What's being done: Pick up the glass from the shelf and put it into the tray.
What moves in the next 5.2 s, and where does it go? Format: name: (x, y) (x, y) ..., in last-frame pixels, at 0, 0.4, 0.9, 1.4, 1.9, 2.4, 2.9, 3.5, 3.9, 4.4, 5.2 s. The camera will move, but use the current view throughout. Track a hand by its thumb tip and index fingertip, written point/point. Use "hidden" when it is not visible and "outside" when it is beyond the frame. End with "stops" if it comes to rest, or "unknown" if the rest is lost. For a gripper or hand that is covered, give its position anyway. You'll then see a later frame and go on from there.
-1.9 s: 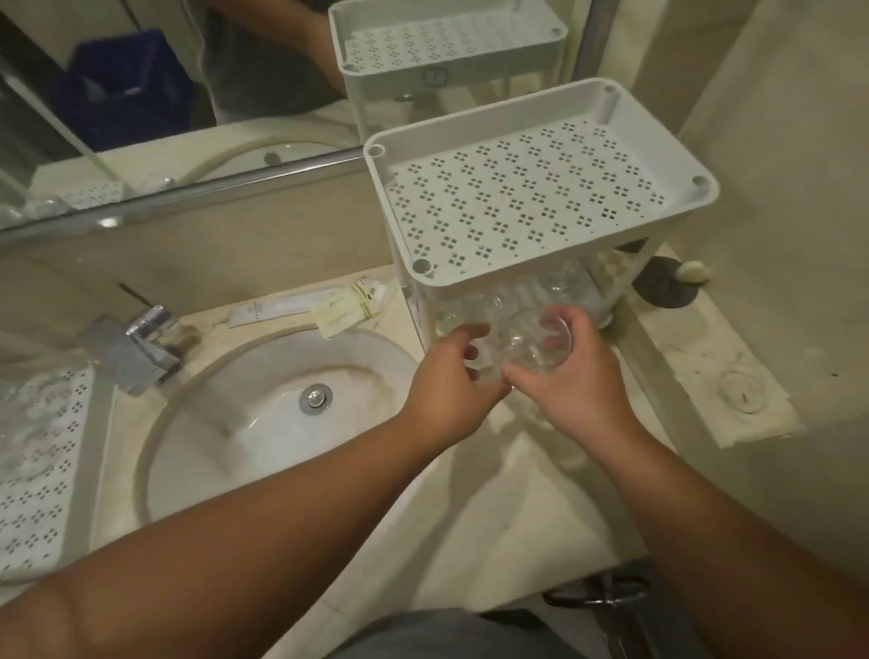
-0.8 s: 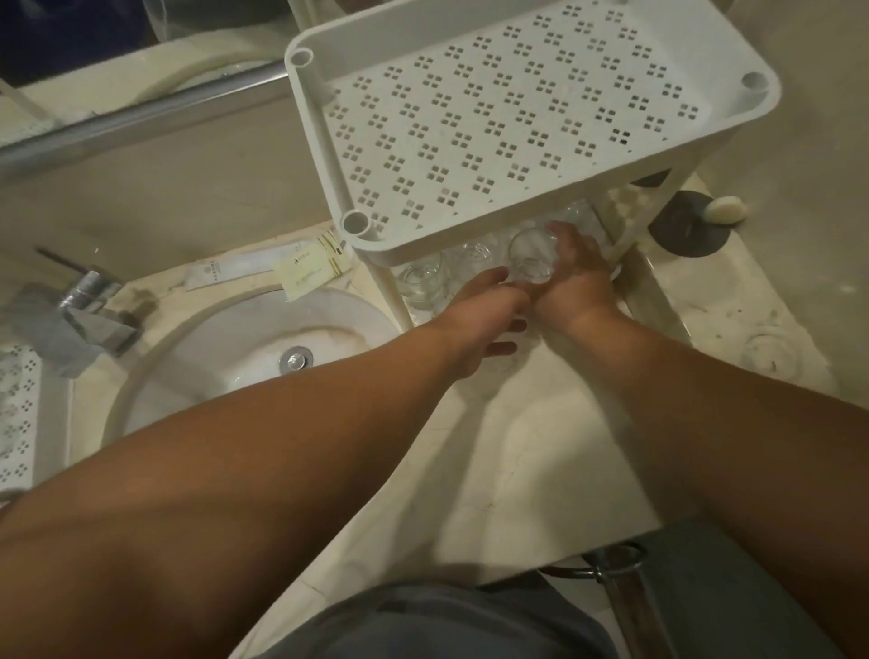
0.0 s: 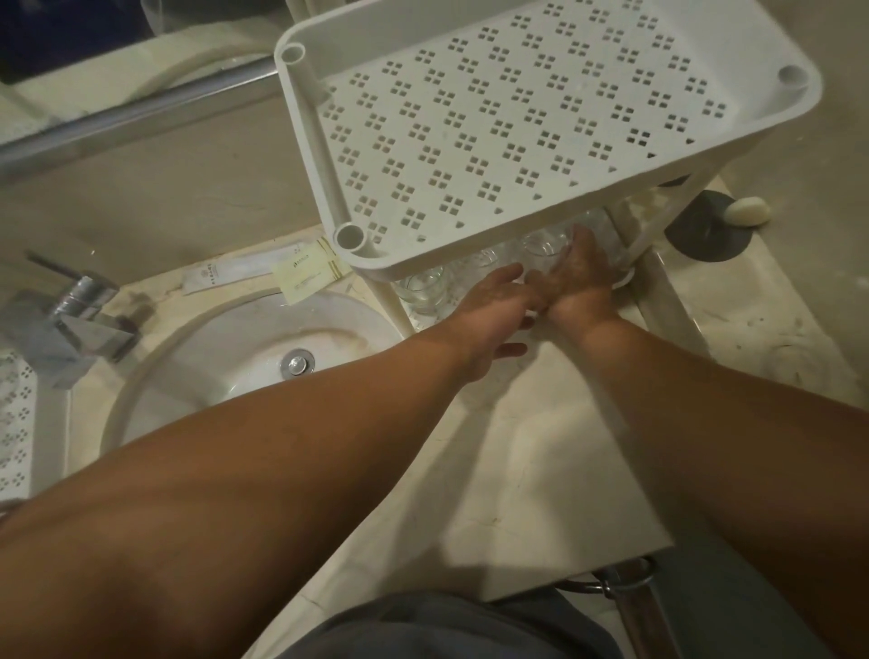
left hand: (547, 305)/(525, 267) (548, 294)/(530, 265) (533, 309)/(516, 276) (461, 364)/(463, 329) (167, 470)/(174, 437) outside outside outside outside outside outside
right hand: (530, 270)/(559, 235) (530, 262)/(570, 237) (535, 283)/(564, 252) (497, 328)/(508, 296) (266, 422)/(253, 396) outside outside outside outside outside outside

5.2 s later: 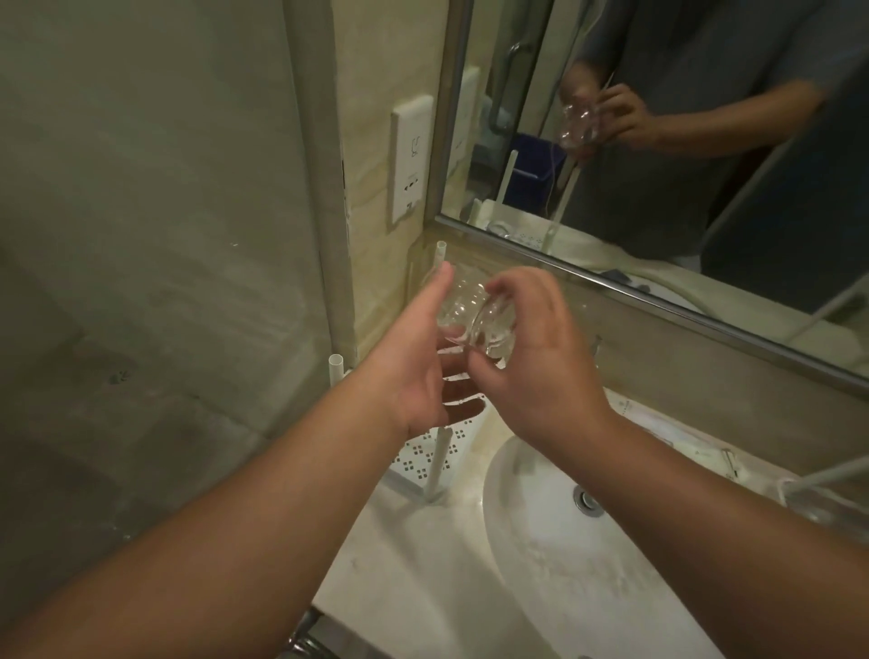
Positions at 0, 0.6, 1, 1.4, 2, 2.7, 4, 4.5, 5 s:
clear drinking glass: (477, 315) (558, 338) (680, 424) (832, 548) outside outside outside outside outside
left hand: (458, 265)/(488, 337) (603, 355)/(555, 312) (732, 458)/(689, 396) outside/(849, 519) outside outside outside outside outside
right hand: (474, 347)/(487, 291) (538, 377)/(610, 294) (658, 461)/(735, 393) (816, 582)/outside outside outside outside outside outside

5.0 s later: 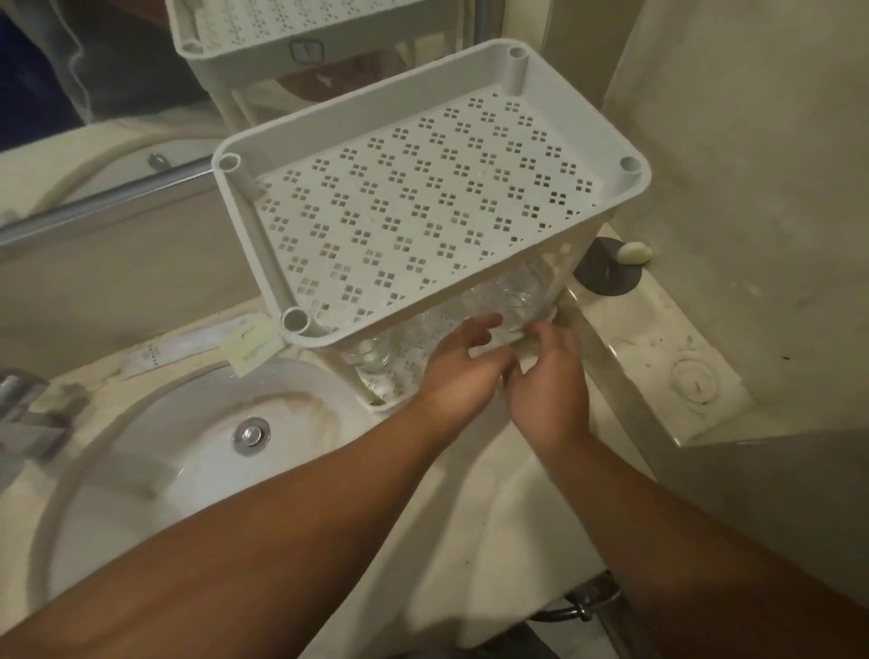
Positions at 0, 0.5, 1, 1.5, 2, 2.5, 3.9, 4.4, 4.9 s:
left hand: (518, 357)/(508, 314) (362, 446)/(370, 429) (51, 624)/(55, 653) outside outside outside outside outside outside
right hand: (508, 358)/(523, 327) (432, 428)/(426, 412) (228, 527)/(179, 574) outside outside outside outside outside outside

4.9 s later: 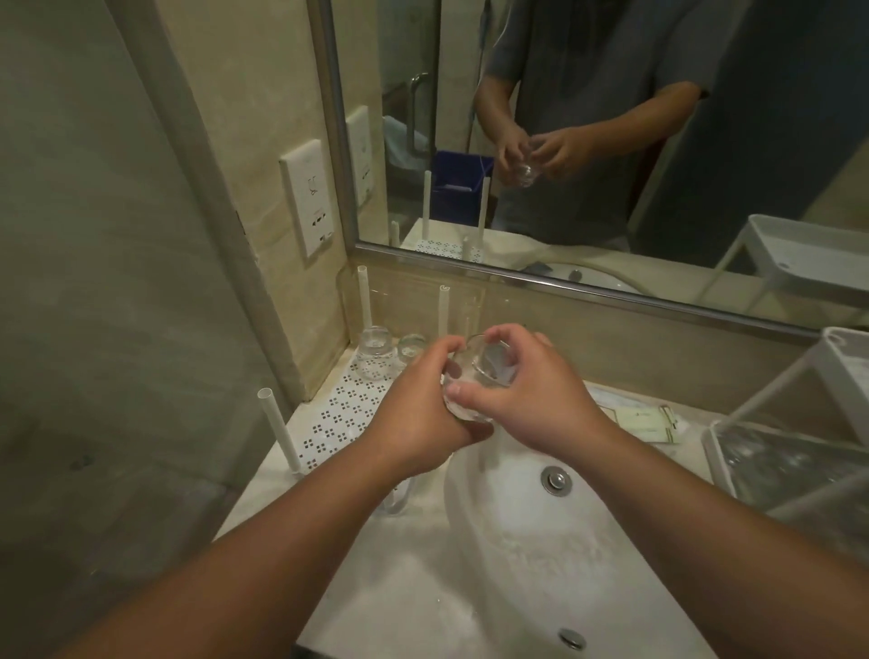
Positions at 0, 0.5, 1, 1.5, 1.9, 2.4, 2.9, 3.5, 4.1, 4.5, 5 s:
clear drinking glass: (477, 376) (569, 408) (771, 496) outside outside outside outside (864, 537) outside outside hidden
left hand: (497, 427)/(472, 340) (585, 464)/(565, 380) (780, 559)/(771, 456) outside outside outside outside outside/(858, 525) (853, 561)/(848, 528) (715, 520)/(733, 491) (546, 398)/(551, 364)
right hand: (447, 390)/(477, 333) (539, 428)/(569, 359) (744, 506)/(784, 448) outside outside (868, 544)/outside outside (860, 552)/(866, 510) (865, 577)/outside (774, 557)/(788, 524) (578, 442)/(582, 403)

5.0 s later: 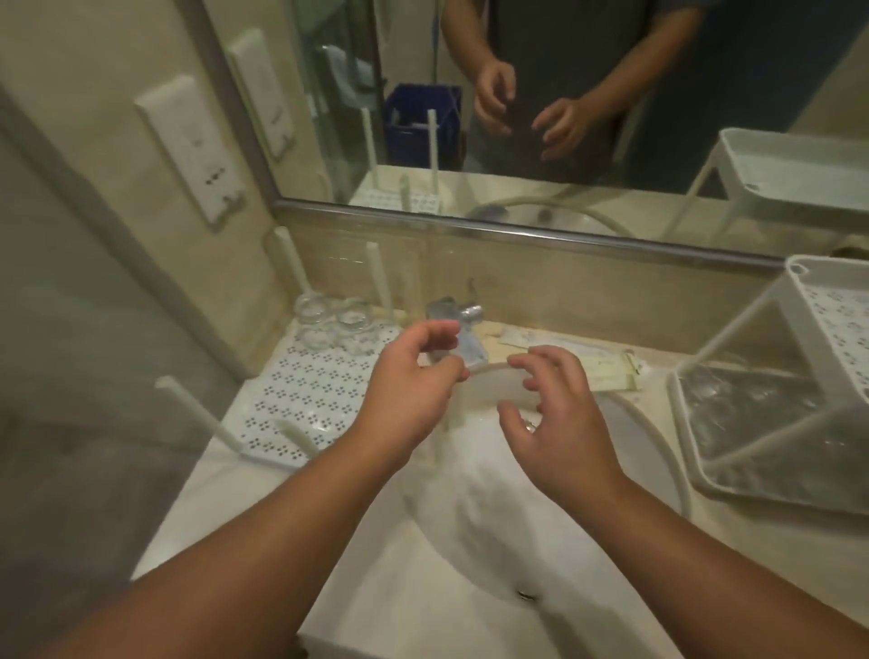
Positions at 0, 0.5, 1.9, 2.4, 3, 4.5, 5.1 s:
clear drinking glass: (356, 327) (356, 327) (339, 323) (268, 284) (278, 302) (774, 453) (860, 507)
left hand: (461, 364)/(465, 327) (322, 304)/(325, 275) (302, 343)/(309, 339) (242, 290)/(321, 335) (223, 257)/(326, 307) (813, 500)/(772, 403) outside/(823, 455)
right hand: (504, 407)/(508, 365) (367, 336)/(359, 289) (325, 336)/(326, 298) (250, 306)/(241, 249) (272, 344)/(272, 264) (722, 480)/(814, 413) (800, 530)/(863, 477)

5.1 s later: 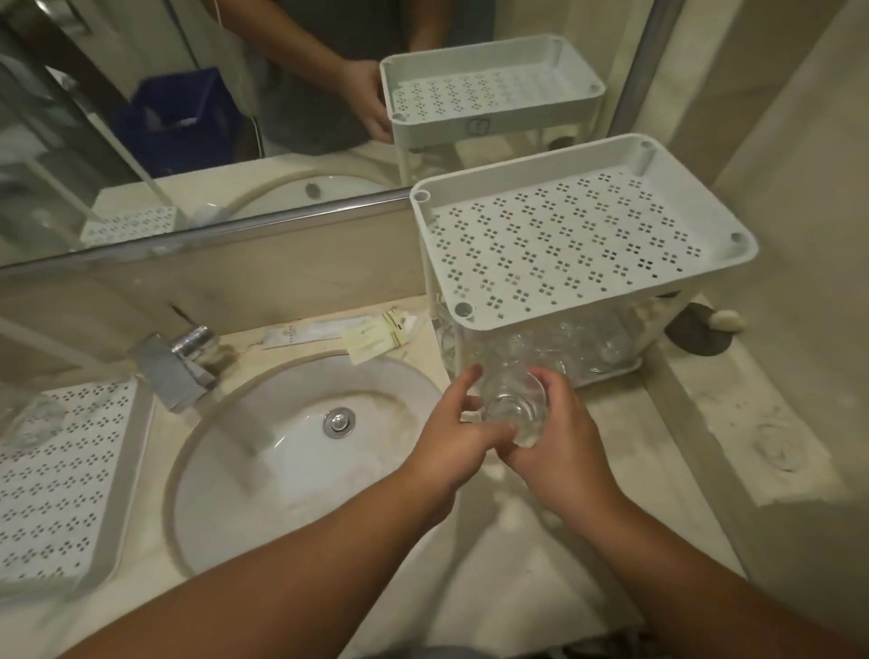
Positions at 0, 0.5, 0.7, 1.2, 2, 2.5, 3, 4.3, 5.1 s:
clear drinking glass: (513, 404) (514, 384) (509, 378) (505, 376) (497, 375) (485, 383) hidden hidden hidden
clear drinking glass: (27, 420) (27, 420) (27, 420) (27, 420) (27, 420) (27, 420) (27, 420) (28, 397) (7, 395)
left hand: (521, 430)/(491, 364) (536, 415)/(499, 372) (541, 408)/(495, 367) (541, 397)/(488, 363) (523, 420)/(482, 384) (412, 439)/(410, 414) (178, 452)/(181, 412) (6, 400)/outside outside
right hand: (489, 441)/(526, 371) (504, 413)/(522, 348) (499, 406)/(512, 339) (506, 397)/(510, 343) (508, 395)/(502, 334) (452, 441)/(456, 413) (211, 462)/(202, 430) (17, 416)/(11, 397) (1, 410)/(28, 396)

